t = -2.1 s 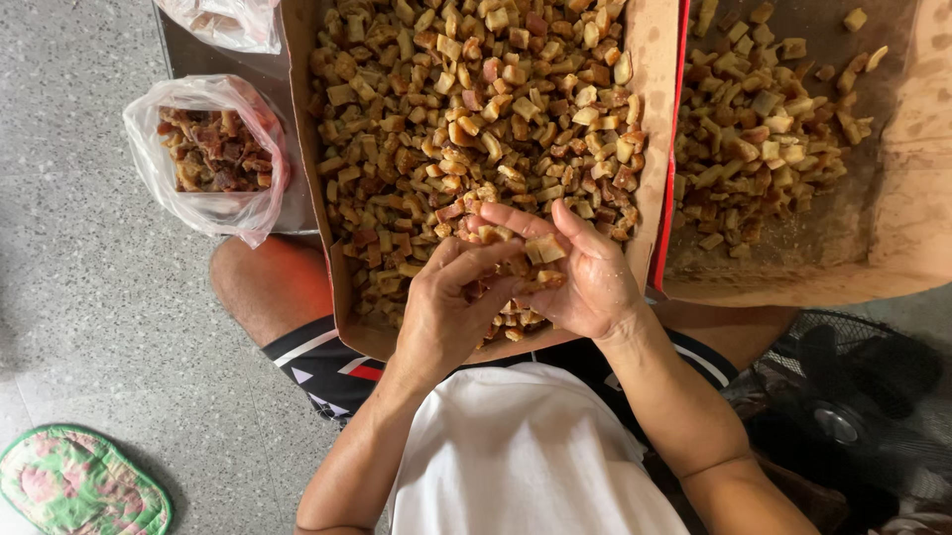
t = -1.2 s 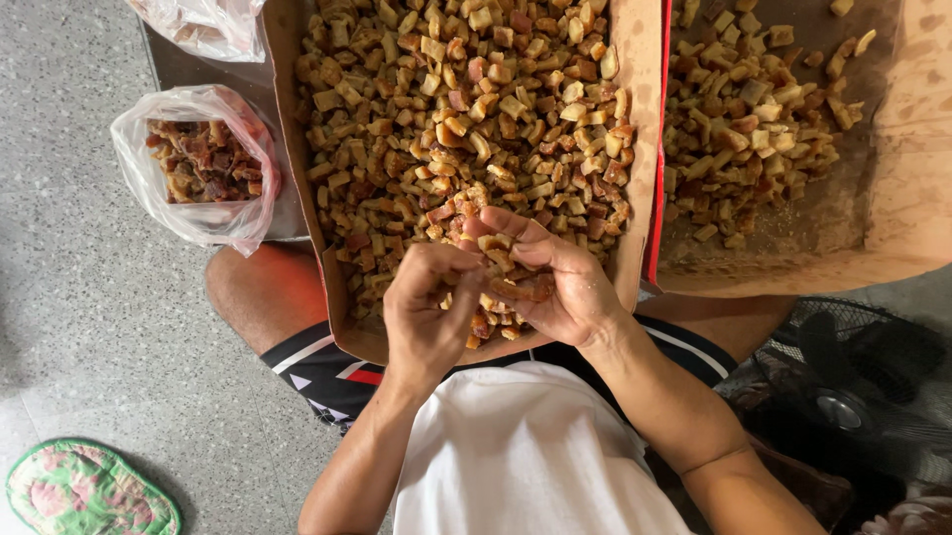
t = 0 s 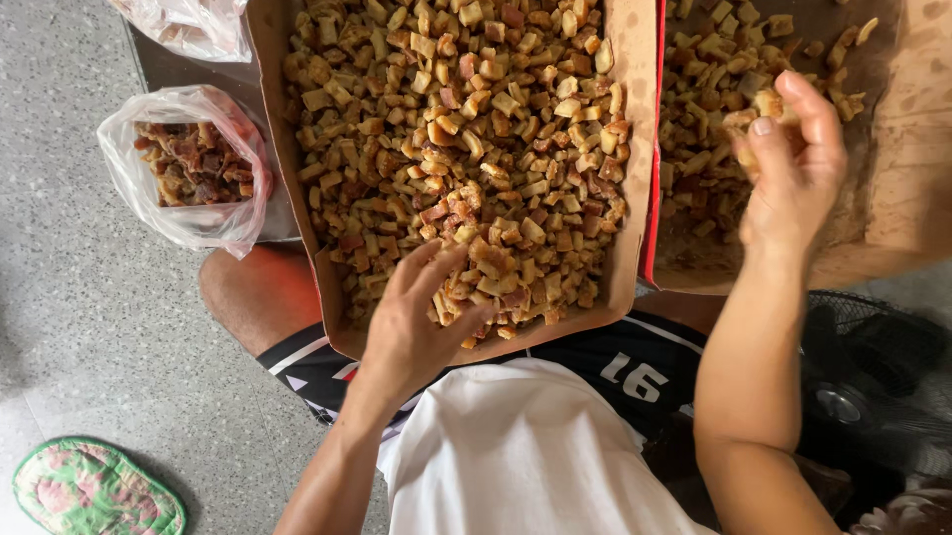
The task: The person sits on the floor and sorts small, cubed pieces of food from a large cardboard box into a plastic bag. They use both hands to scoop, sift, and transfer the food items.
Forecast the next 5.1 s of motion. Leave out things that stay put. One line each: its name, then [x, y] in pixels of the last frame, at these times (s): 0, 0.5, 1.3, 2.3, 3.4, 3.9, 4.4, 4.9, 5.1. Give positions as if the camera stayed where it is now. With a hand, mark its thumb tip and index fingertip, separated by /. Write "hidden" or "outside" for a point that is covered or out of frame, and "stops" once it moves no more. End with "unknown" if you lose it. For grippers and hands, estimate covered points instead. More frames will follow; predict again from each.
handful of fried food cubes: hidden [489, 251] [489, 267] [499, 266] [488, 279] [475, 282] [485, 269] stops
left hand: [488, 314]/[460, 249] [493, 266]/[464, 211] [398, 244]/[452, 240] [408, 246]/[461, 231] [498, 286]/[480, 259] [492, 281]/[475, 267] [444, 274]/[452, 265] [409, 257]/[466, 217] [412, 261]/[464, 229]
right hand: [745, 124]/[764, 93] [497, 302]/[504, 208] [565, 212]/[522, 219] [570, 237]/[516, 208] [520, 259]/[490, 240] [496, 253]/[473, 250] [544, 212]/[501, 224] [563, 211]/[521, 218] [548, 221]/[504, 228]

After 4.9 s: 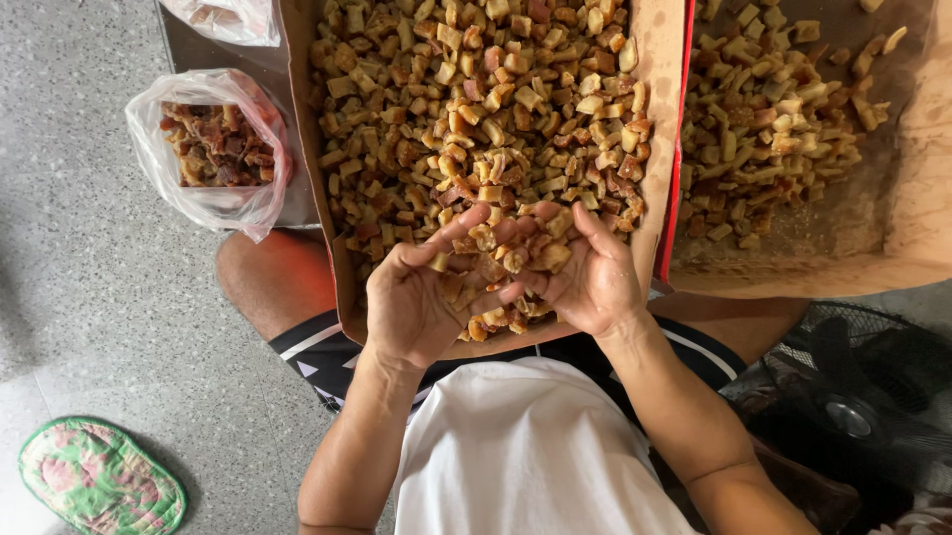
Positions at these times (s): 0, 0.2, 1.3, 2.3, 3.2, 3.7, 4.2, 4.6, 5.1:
handful of fried food cubes: [509, 256] [501, 257] [800, 128] hidden hidden hidden hidden hidden hidden
left hand: [428, 245]/[486, 208] [431, 249]/[484, 219] [476, 291]/[461, 244] [490, 240]/[466, 242] [481, 238]/[453, 225] [483, 250]/[448, 215] [478, 260]/[442, 237] [446, 256]/[436, 241] [440, 225]/[411, 184]
right hand: [582, 206]/[541, 212] [566, 215]/[522, 221] [776, 118]/[785, 103] [516, 214]/[523, 162] [547, 183]/[562, 122] [539, 213]/[559, 154] [539, 219]/[557, 150] [483, 35]/outside [401, 71]/[421, 17]

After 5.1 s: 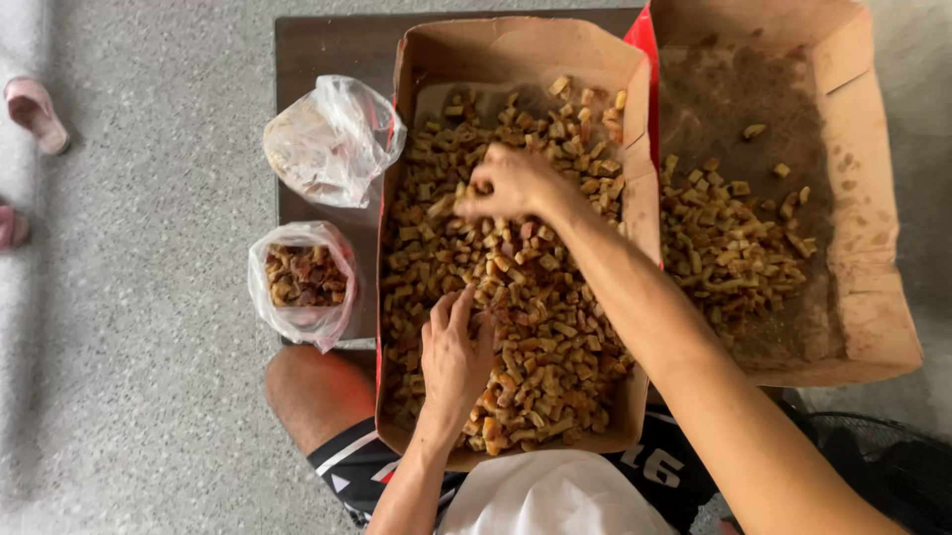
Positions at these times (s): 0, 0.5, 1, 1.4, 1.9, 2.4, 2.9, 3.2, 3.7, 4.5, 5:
handful of fried food cubes: [467, 198] [485, 294] [508, 344] [495, 342] [527, 337] [518, 337] [528, 338] [530, 340] [530, 338] [525, 336] [539, 341]
left hand: [487, 318]/[467, 287] [486, 305]/[476, 278] [525, 349]/[512, 328] [495, 342]/[502, 325] [496, 321]/[515, 322] [469, 310]/[521, 309] [503, 322]/[524, 311] [527, 344]/[528, 332] [525, 348]/[523, 326] [463, 318]/[495, 296] [499, 329]/[491, 292]
right hand: [462, 214]/[475, 184] [493, 345]/[488, 301] [506, 126]/[489, 105] [528, 228]/[523, 206] [558, 334]/[540, 316] [553, 356]/[545, 332] [538, 344]/[543, 322] [539, 369]/[538, 330] [544, 344]/[539, 321] [584, 309]/[561, 309] [562, 314]/[537, 304]

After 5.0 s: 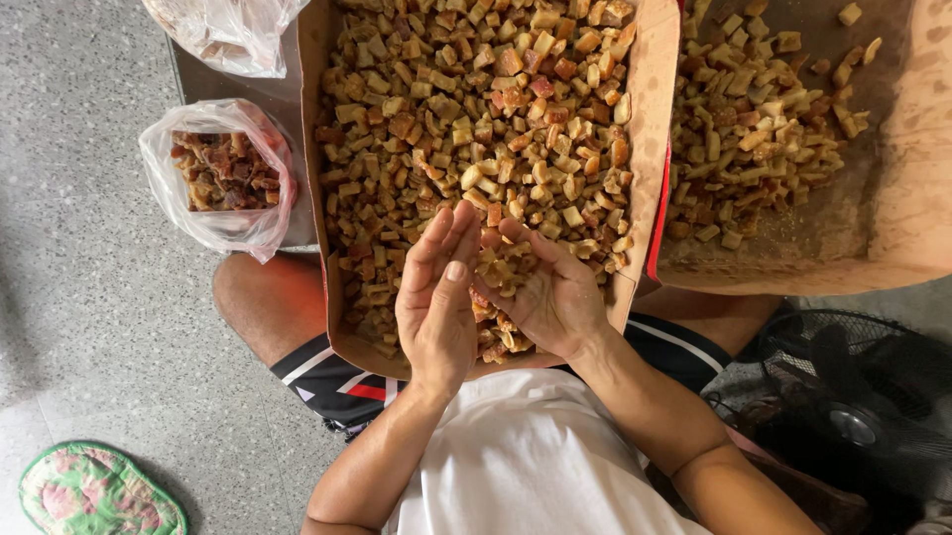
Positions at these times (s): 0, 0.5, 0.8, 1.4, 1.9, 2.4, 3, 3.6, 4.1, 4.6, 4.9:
handful of fried food cubes: [509, 275] [585, 250] [786, 142] hidden hidden hidden hidden hidden hidden hidden hidden
handful of fried food cubes: hidden hidden hidden [460, 239] [507, 254] [511, 250] [498, 255] [501, 260] [510, 292] [808, 143] hidden
left hand: [456, 266]/[445, 215] [388, 242]/[394, 219] [466, 303]/[442, 249] [458, 249]/[448, 217] [421, 245]/[460, 229] [442, 252]/[465, 229] [489, 286]/[480, 245] [449, 252]/[467, 258] [515, 304]/[527, 261] [438, 256]/[426, 221] [508, 261]/[486, 206]
right hand: [541, 235]/[508, 224] [599, 217]/[577, 207] [757, 141]/[801, 99] [482, 268]/[469, 208] [552, 216]/[512, 189] [560, 206]/[526, 190] [540, 218]/[492, 194] [555, 205]/[487, 208] [525, 231]/[488, 231] [781, 151]/[831, 109] [596, 216]/[614, 152]

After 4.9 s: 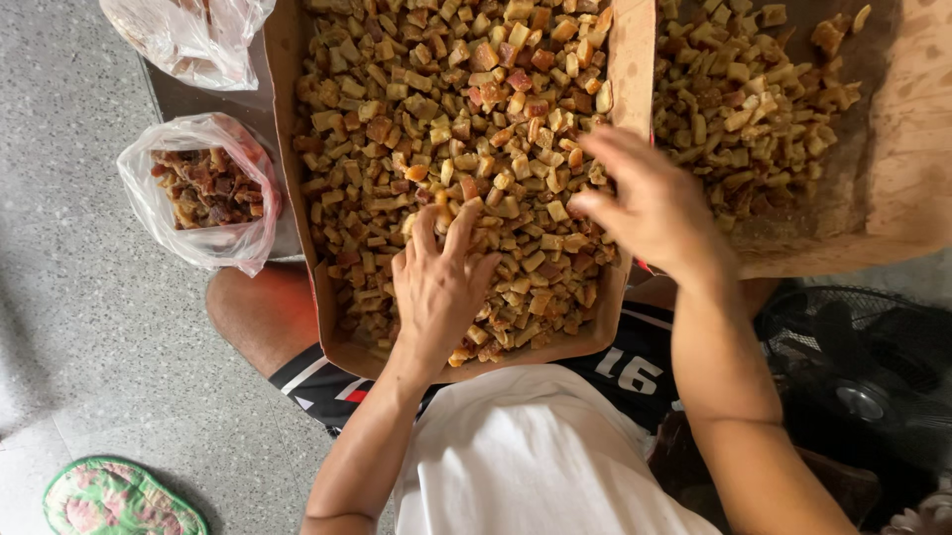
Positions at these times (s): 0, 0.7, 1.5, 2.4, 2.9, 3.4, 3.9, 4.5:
handful of fried food cubes: hidden [456, 211] [475, 239] [474, 243] [471, 243] [472, 261] [626, 185] hidden
left hand: [493, 256]/[466, 202] [459, 221]/[451, 202] [389, 238]/[434, 216] [384, 234]/[436, 213] [382, 246]/[430, 219] [444, 286]/[481, 259] [441, 253]/[454, 234] [488, 287]/[457, 229]
right hand: [578, 205]/[593, 139] [460, 240]/[457, 186] [533, 188]/[484, 182] [553, 185]/[494, 192] [552, 191]/[502, 189] [500, 205]/[474, 218] [654, 154]/[628, 152] [540, 305]/[547, 218]

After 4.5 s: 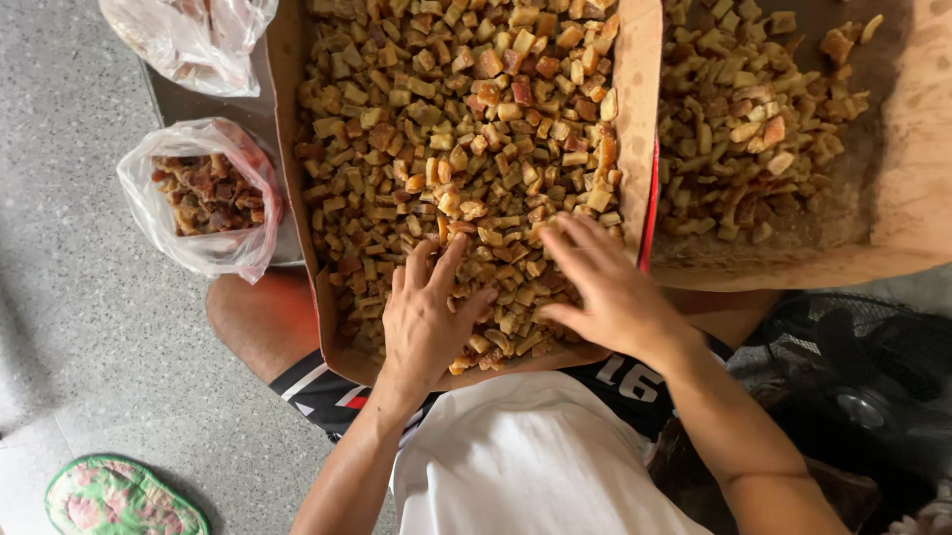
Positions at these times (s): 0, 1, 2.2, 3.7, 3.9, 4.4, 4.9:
handful of fried food cubes: hidden [455, 243] [482, 257] [586, 242] [769, 157] hidden hidden
left hand: [488, 296]/[457, 237] [419, 229]/[444, 213] [394, 235]/[457, 230] [439, 267]/[445, 255] [406, 260]/[411, 240] [441, 234]/[393, 185] [379, 196]/[355, 147]
right hand: [541, 314]/[549, 227] [478, 228]/[460, 216] [554, 202]/[508, 199] [610, 224]/[557, 195] [826, 114]/[796, 129] [613, 180]/[645, 99] [410, 193]/[400, 110]

